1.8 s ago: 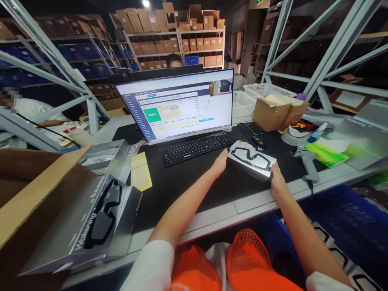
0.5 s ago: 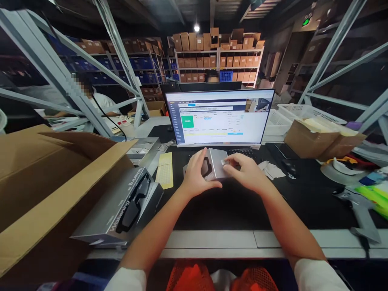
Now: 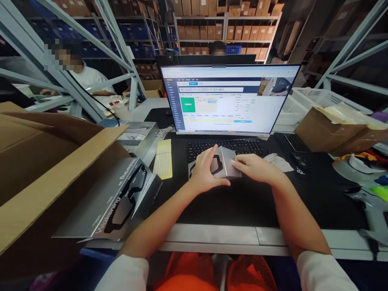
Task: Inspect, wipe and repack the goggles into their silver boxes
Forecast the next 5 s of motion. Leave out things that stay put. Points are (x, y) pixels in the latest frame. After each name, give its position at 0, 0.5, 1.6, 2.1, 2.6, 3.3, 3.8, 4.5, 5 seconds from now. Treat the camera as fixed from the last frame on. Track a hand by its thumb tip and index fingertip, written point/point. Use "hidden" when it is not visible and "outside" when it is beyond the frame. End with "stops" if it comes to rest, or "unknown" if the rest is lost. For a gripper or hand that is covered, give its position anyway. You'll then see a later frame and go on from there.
silver goggles box sleeve with barcode label: (217, 164) (221, 164) (210, 178) (207, 183) (155, 155) (169, 174) (164, 173) stops
silver inner box tray: hidden hidden (257, 181) (250, 194) (245, 186) (246, 187) (246, 186) (246, 184) (241, 177)
black Wakening goggles case: hidden hidden (250, 175) (241, 186) (239, 178) (244, 178) (240, 175) (224, 164) (222, 162)
left hand: (231, 186)/(216, 144) (231, 187)/(217, 147) (185, 172)/(194, 172) (191, 179)/(179, 161) (154, 160)/(130, 135) (173, 177)/(163, 169) (269, 195)/(264, 181) (234, 173)/(231, 151) (232, 164)/(230, 145)
right hand: (232, 163)/(239, 170) (251, 156)/(264, 164) (256, 167)/(256, 174) (235, 200)/(236, 173) (247, 193)/(244, 172) (254, 191)/(255, 165) unknown

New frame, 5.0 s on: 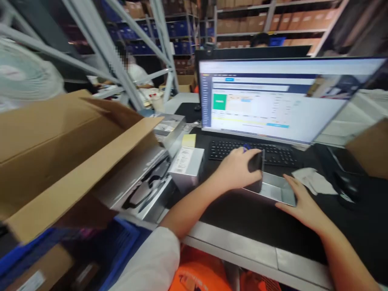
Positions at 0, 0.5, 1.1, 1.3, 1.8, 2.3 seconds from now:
silver inner box tray: (272, 189) (307, 195) stops
black Wakening goggles case: (251, 167) (268, 176) (258, 151) (262, 154) (305, 190) (306, 175)
small white paper packet: hidden (298, 181) (313, 180) (327, 178) (350, 192) hidden
left hand: (264, 172)/(263, 151) (279, 188)/(280, 165) (252, 158)/(250, 131) (255, 161)/(253, 133) (293, 212)/(301, 180) (258, 181)/(257, 163)
right hand: (278, 200)/(284, 175) (305, 190)/(292, 188) (328, 185)/(312, 185) (339, 183)/(333, 182) (337, 197)/(314, 173) (351, 188)/(334, 184)

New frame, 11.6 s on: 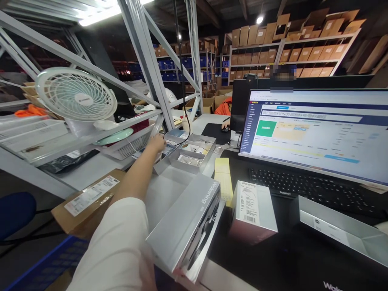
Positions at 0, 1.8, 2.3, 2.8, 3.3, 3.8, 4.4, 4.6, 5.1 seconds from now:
black Wakening goggles case: (330, 273) (330, 273) (330, 273) (330, 273) (330, 273) (330, 273) (346, 281) (369, 281) (340, 269)
small pink and white packet: hidden hidden (161, 135) (190, 141) (328, 187) (334, 220) stops
left hand: (167, 145)/(167, 141) (170, 144)/(169, 141) (160, 131)/(158, 132) (181, 140)/(182, 136) (338, 178)/(341, 176) (356, 220)/(348, 206) (330, 285)/(322, 246) outside/(355, 263) (317, 266)/(329, 252)

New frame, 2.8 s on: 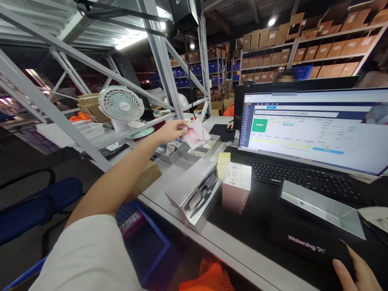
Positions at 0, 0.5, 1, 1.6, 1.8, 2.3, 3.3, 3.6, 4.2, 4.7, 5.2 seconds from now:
black Wakening goggles case: (306, 241) (306, 241) (306, 241) (311, 239) (328, 239) (307, 230) (306, 231) (299, 226) (313, 234) (338, 243) (330, 246)
small pink and white packet: (195, 133) (294, 164) (313, 200) stops
left hand: (188, 132)/(189, 130) (292, 153)/(298, 154) (324, 195)/(322, 186) (293, 237)/(292, 212) (309, 250)/(315, 223) (287, 226)/(299, 219) (295, 211)/(286, 228) (292, 221)/(293, 217) (308, 235)/(296, 236) (319, 243)/(309, 244) (309, 236)/(313, 251)
right hand: (338, 263)/(342, 238) (351, 269)/(350, 246) (353, 268)/(350, 245) (343, 265)/(346, 242) (380, 264)/(376, 253) (305, 239)/(302, 214) (307, 230)/(307, 234) (306, 233)/(308, 233) (331, 232)/(337, 248) unknown

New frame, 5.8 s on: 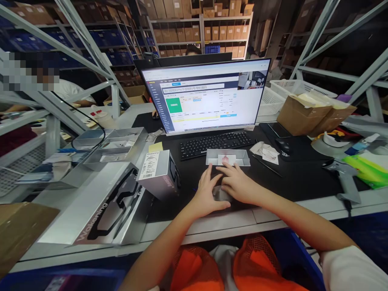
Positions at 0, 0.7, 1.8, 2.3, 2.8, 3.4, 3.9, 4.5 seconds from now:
black Wakening goggles case: (224, 192) (229, 187) (233, 195) (233, 190) (234, 141) (235, 156) (234, 155) hidden
gray goggles pouch with blue drawstring: (222, 194) (274, 142) (272, 144) (270, 145) (271, 144) (270, 145) (268, 147) (232, 158)
left hand: (230, 205)/(223, 175) (230, 207)/(225, 178) (238, 220)/(228, 219) (228, 207)/(226, 206) (225, 155)/(223, 157) (226, 166)/(226, 166) (230, 158)/(228, 149) (224, 146)/(223, 142)
right hand: (224, 186)/(223, 188) (279, 137)/(275, 136) (276, 142)/(276, 140) (276, 143)/(276, 142) (277, 142)/(276, 140) (279, 141)/(278, 142) (278, 139)/(276, 143) (239, 147)/(232, 132)

